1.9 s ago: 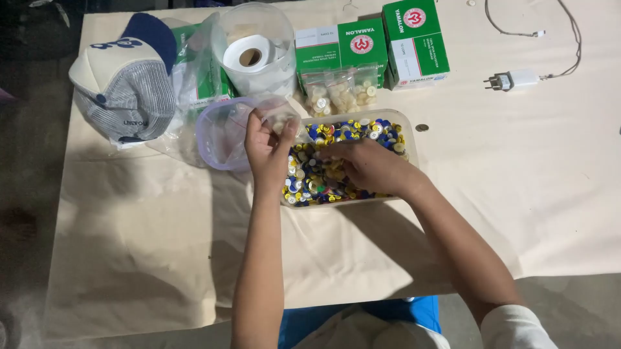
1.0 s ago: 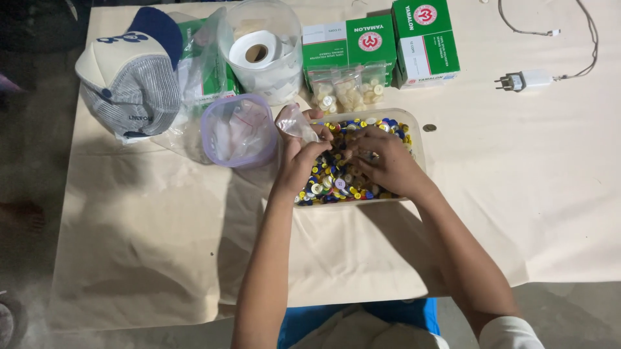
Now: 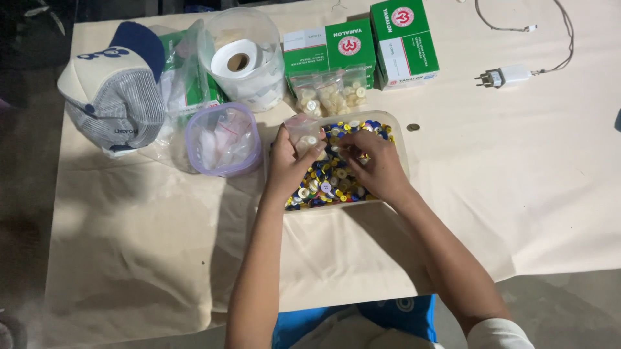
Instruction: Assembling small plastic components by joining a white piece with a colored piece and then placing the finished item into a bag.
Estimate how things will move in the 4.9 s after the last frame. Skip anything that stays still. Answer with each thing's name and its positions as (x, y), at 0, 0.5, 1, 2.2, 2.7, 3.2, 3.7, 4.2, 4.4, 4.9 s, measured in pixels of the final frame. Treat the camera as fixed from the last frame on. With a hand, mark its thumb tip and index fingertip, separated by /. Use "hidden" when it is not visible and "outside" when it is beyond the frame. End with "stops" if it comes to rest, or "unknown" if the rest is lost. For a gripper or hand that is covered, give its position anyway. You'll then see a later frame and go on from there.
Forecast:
small clear zip bag of cream buttons: (306, 137) (293, 131) (299, 132) (335, 152) (315, 151) (339, 136) (329, 139) (331, 138) stops
left hand: (320, 145)/(309, 120) (314, 133)/(289, 112) (316, 133)/(301, 112) (339, 162)/(337, 135) (341, 150)/(316, 144) (347, 170)/(333, 137) (328, 154)/(321, 159) (331, 153)/(321, 156) (336, 159)/(329, 157) (334, 148)/(328, 155)
right hand: (344, 153)/(338, 145) (345, 154)/(339, 146) (344, 153)/(336, 148) (360, 139)/(355, 134) (318, 185)/(323, 140) (341, 155)/(349, 155) (341, 157)/(341, 156) (336, 154)/(337, 146) stops

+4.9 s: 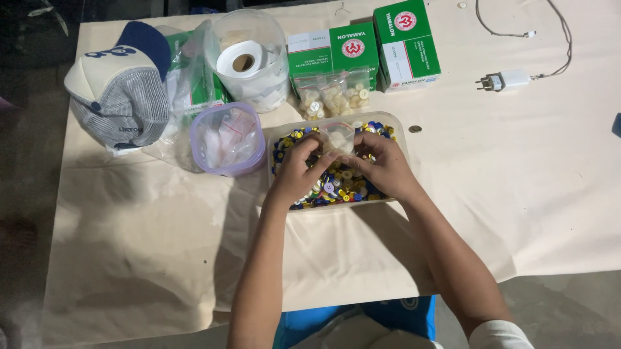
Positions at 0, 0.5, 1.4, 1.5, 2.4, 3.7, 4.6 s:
small clear zip bag of cream buttons: (338, 139) (340, 139) (337, 141) (339, 141) (336, 150) (292, 131) (289, 133)
left hand: (337, 148)/(331, 156) (339, 153)/(333, 153) (338, 154)/(331, 157) (344, 158)/(335, 156) (336, 145)/(329, 158) (281, 126)/(288, 131) (281, 128)/(288, 133)
right hand: (341, 159)/(342, 148) (348, 149)/(346, 146) (340, 162)/(347, 154) (342, 163)/(354, 154) (341, 160)/(346, 151) (335, 177)/(326, 161) (329, 172)/(321, 160)

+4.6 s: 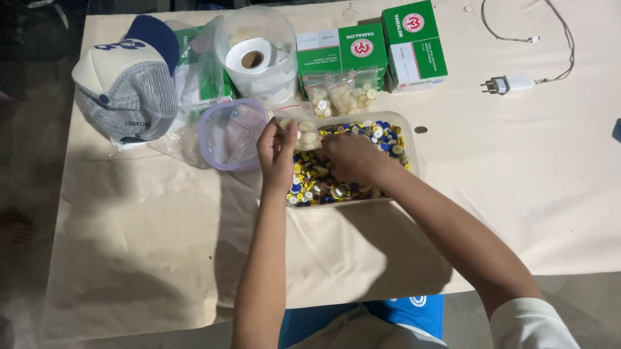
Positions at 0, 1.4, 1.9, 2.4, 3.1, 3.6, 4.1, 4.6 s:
small clear zip bag of cream buttons: (300, 129) (286, 130) (282, 130) (284, 129) stops
left hand: (292, 123)/(298, 129) (273, 123)/(279, 131) (269, 123)/(277, 132) (274, 122)/(278, 131) (276, 123)/(280, 133) stops
right hand: (336, 169)/(328, 158) (356, 160)/(334, 155) (311, 160)/(302, 146) (312, 185)/(301, 172) (376, 158)/(355, 151) (291, 181)/(295, 166) (351, 166)/(342, 169) (384, 163)/(365, 163)

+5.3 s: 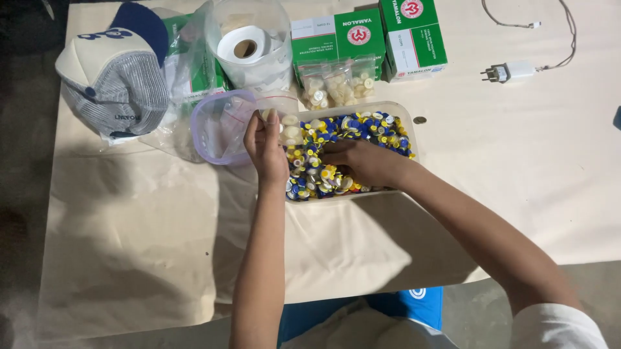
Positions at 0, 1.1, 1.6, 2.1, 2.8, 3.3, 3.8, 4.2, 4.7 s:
small clear zip bag of cream buttons: (283, 122) (282, 123) (282, 122) (282, 122) (282, 121) (281, 122) (281, 121) (282, 122) (300, 118)
left hand: (271, 114)/(276, 130) (268, 112)/(274, 129) (268, 113)/(274, 127) (268, 114)/(275, 126) (269, 114)/(273, 126) (267, 113)/(273, 122) (266, 113)/(272, 114) (269, 115)/(275, 115) (298, 112)/(297, 115)
right hand: (341, 168)/(320, 162) (347, 158)/(332, 154) (397, 162)/(381, 163) (352, 172)/(330, 167) (302, 209)/(305, 174) (307, 207)/(303, 200) (307, 192)/(314, 149) (312, 169)/(313, 134) (345, 160)/(329, 142)

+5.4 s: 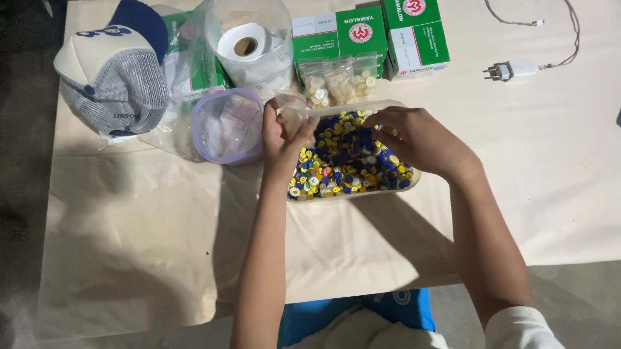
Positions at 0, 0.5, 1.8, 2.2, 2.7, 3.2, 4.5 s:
small clear zip bag of cream buttons: (293, 115) (269, 113) (298, 114) (313, 123) (330, 129) (337, 131) (317, 122)
left hand: (314, 119)/(293, 102) (279, 113)/(274, 96) (312, 119)/(304, 97) (325, 125)/(315, 101) (339, 134)/(334, 112) (339, 140)/(339, 123) (330, 122)/(322, 116)
right hand: (376, 136)/(364, 125) (324, 161)/(314, 143) (339, 136)/(330, 131) (341, 128)/(330, 123) (361, 114)/(351, 105) (357, 116)/(353, 103) (336, 141)/(338, 122)

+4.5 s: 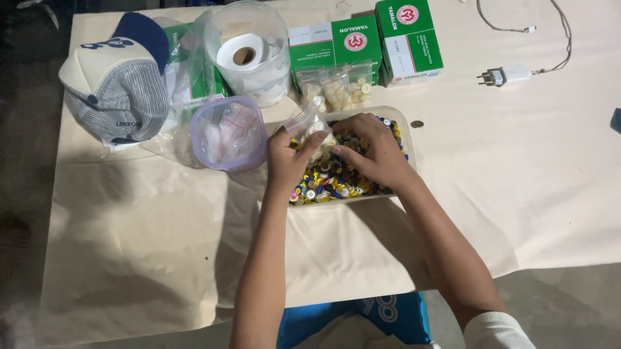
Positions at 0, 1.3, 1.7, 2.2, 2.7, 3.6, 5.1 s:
small clear zip bag of cream buttons: (312, 130) (312, 131) (304, 127) (305, 128) (308, 125) (297, 119) (338, 149)
left hand: (324, 129)/(317, 123) (316, 126)/(309, 126) (320, 129)/(308, 127) (322, 129)/(310, 124) (326, 134)/(310, 129) (308, 123)/(295, 110) (342, 155)/(339, 139)
right hand: (331, 148)/(333, 129) (343, 149)/(332, 136) (334, 157)/(322, 139) (331, 149)/(337, 145) (331, 148)/(346, 151) (329, 153)/(343, 156) (351, 140)/(357, 139)

